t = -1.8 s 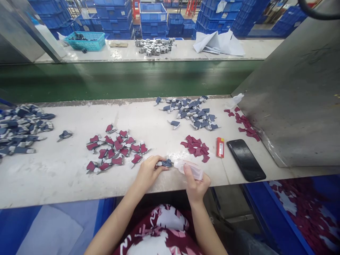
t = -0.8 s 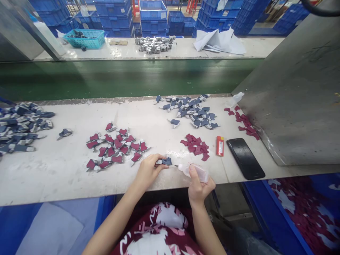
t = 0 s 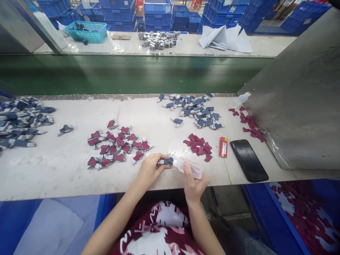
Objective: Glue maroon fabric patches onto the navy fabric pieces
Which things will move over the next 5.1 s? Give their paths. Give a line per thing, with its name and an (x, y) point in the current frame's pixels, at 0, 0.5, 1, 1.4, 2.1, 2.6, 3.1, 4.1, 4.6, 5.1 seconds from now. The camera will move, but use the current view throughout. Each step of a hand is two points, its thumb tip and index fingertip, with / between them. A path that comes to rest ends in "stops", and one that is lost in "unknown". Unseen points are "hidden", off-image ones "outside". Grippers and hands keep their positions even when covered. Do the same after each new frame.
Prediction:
translucent glue bottle: (189, 168) (188, 169) (196, 171) (207, 171) (175, 143) stops
navy and grey piece: (166, 161) (166, 161) (167, 162) (167, 161) (167, 163) (167, 160) (169, 163) (170, 168) (171, 167) (170, 165)
maroon fabric patch: hidden hidden hidden hidden hidden (200, 139) (170, 166) (170, 170) (171, 170) (169, 167)
left hand: (169, 165)/(168, 161) (168, 165)/(167, 161) (168, 164)/(168, 161) (168, 164)/(168, 161) (169, 166)/(166, 163) (167, 164)/(168, 160) (169, 168)/(169, 161) (173, 173)/(173, 166) (172, 172)/(172, 169) (170, 169)/(170, 164)
right hand: (184, 163)/(182, 162) (184, 163)/(182, 164) (192, 164)/(190, 166) (202, 167)/(201, 164) (178, 148)/(180, 137) (202, 138)/(197, 139) (173, 164)/(174, 164) (175, 167)/(171, 162) (174, 166)/(170, 163) (171, 164)/(168, 159)

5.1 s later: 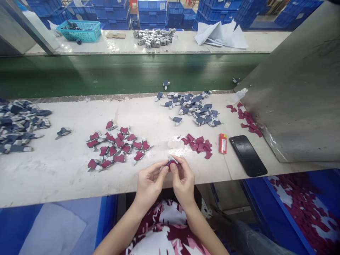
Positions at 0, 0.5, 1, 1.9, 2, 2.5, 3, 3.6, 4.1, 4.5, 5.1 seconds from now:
translucent glue bottle: (174, 142) (174, 142) (174, 142) (174, 142) (174, 142) (185, 157) (198, 164) (192, 166) (193, 166) (196, 171) (190, 170)
navy and grey piece: (166, 85) (166, 85) (166, 85) (166, 85) (166, 85) (132, 80) (167, 153) (167, 162) stops
left hand: (171, 168)/(170, 162) (167, 164)/(164, 159) (168, 169)/(164, 160) (117, 112)/(113, 119) (122, 91)/(119, 92) (137, 88)/(133, 84) (165, 153)/(166, 153) (170, 163)/(167, 161) stops
right hand: (172, 163)/(169, 158) (166, 165)/(166, 153) (168, 163)/(165, 153) (162, 153)/(165, 140) (165, 153)/(168, 141) (175, 156)/(181, 147) (193, 162)/(194, 156) (187, 162)/(185, 163) (189, 163)/(187, 163) (191, 167)/(190, 165) (257, 166)/(241, 154)

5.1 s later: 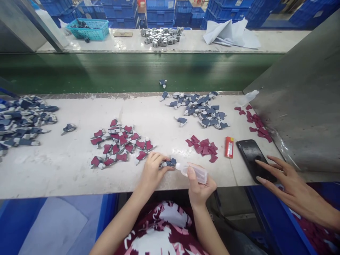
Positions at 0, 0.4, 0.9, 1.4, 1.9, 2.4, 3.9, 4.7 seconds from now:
translucent glue bottle: (193, 172) (192, 171) (195, 173) (202, 175) (201, 153) (184, 152) stops
navy and grey piece: (169, 163) (169, 162) (170, 163) (170, 164) (170, 158) (170, 158) (176, 167) (176, 167)
navy and grey piece: (163, 84) (163, 84) (163, 84) (163, 84) (163, 84) (124, 81) (155, 103) (155, 103)
left hand: (173, 166)/(169, 162) (173, 166)/(170, 162) (172, 165)/(170, 162) (172, 166)/(170, 163) (167, 151)/(166, 134) (137, 84)/(136, 78) (173, 169)/(174, 164) (177, 173)/(176, 168)
right hand: (267, 173)/(249, 159) (256, 177)/(254, 161) (191, 168)/(191, 172) (196, 168)/(195, 173) (195, 156)/(206, 151) (197, 155)/(201, 143) (186, 174)/(184, 174) (182, 173)/(181, 172)

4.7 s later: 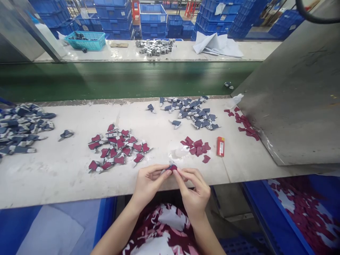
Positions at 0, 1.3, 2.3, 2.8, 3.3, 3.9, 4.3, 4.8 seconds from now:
translucent glue bottle: (178, 154) (178, 154) (178, 154) (178, 154) (178, 154) (178, 154) (178, 154) (188, 169)
navy and grey piece: (172, 167) (172, 171) (168, 167) (168, 169) (167, 169) (149, 164) (118, 156) (81, 146)
maroon fabric patch: (173, 168) (175, 174) (171, 165) (170, 168) (169, 169) (151, 166) hidden hidden
navy and grey piece: (229, 86) (229, 86) (229, 86) (229, 86) (229, 86) (229, 86) (229, 86) (170, 71)
left hand: (173, 172)/(172, 168) (178, 177)/(175, 170) (163, 171)/(169, 163) (162, 172)/(168, 164) (168, 173)/(168, 166) (146, 164)/(148, 160) (101, 127)/(102, 129) (153, 89)/(160, 86)
right hand: (177, 172)/(176, 171) (178, 171)/(174, 169) (171, 168)/(169, 165) (167, 176)/(171, 160) (171, 174)/(169, 163) (151, 169)/(151, 158) (176, 163)/(176, 156) (181, 166)/(185, 161)

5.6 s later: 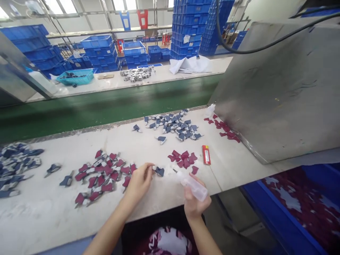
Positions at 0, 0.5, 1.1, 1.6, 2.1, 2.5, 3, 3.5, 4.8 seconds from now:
translucent glue bottle: (193, 186) (190, 184) (189, 183) (193, 187) (184, 184) (181, 184) (189, 185) (171, 167) (152, 163)
navy and grey piece: (159, 171) (162, 181) (162, 180) (161, 181) (161, 180) (161, 180) (161, 180) (158, 184) (151, 182)
left hand: (152, 168)/(156, 168) (160, 182)/(162, 180) (160, 182)/(161, 181) (161, 183)/(161, 181) (161, 183)/(160, 182) (161, 182)/(160, 182) (160, 182)/(161, 181) (157, 185)/(159, 183) (153, 184)/(150, 182)
right hand: (184, 184)/(188, 177) (184, 181)/(184, 180) (184, 179)/(185, 179) (188, 182)/(189, 186) (178, 180)/(178, 180) (178, 180)/(177, 182) (185, 180)/(186, 184) (169, 170)/(178, 159) (173, 159)/(170, 160)

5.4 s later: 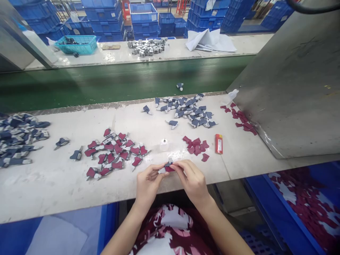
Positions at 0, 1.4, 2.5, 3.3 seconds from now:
navy and grey piece: (167, 166) (171, 172) (165, 173) (163, 181)
maroon fabric patch: (169, 169) (172, 176) (166, 177) (163, 178)
left hand: (168, 173)/(165, 167) (173, 178)/(169, 170) (167, 179)/(162, 173) (163, 182)/(165, 177)
right hand: (174, 166)/(171, 167) (175, 175)/(172, 169) (168, 174)/(163, 166) (166, 180)/(163, 181)

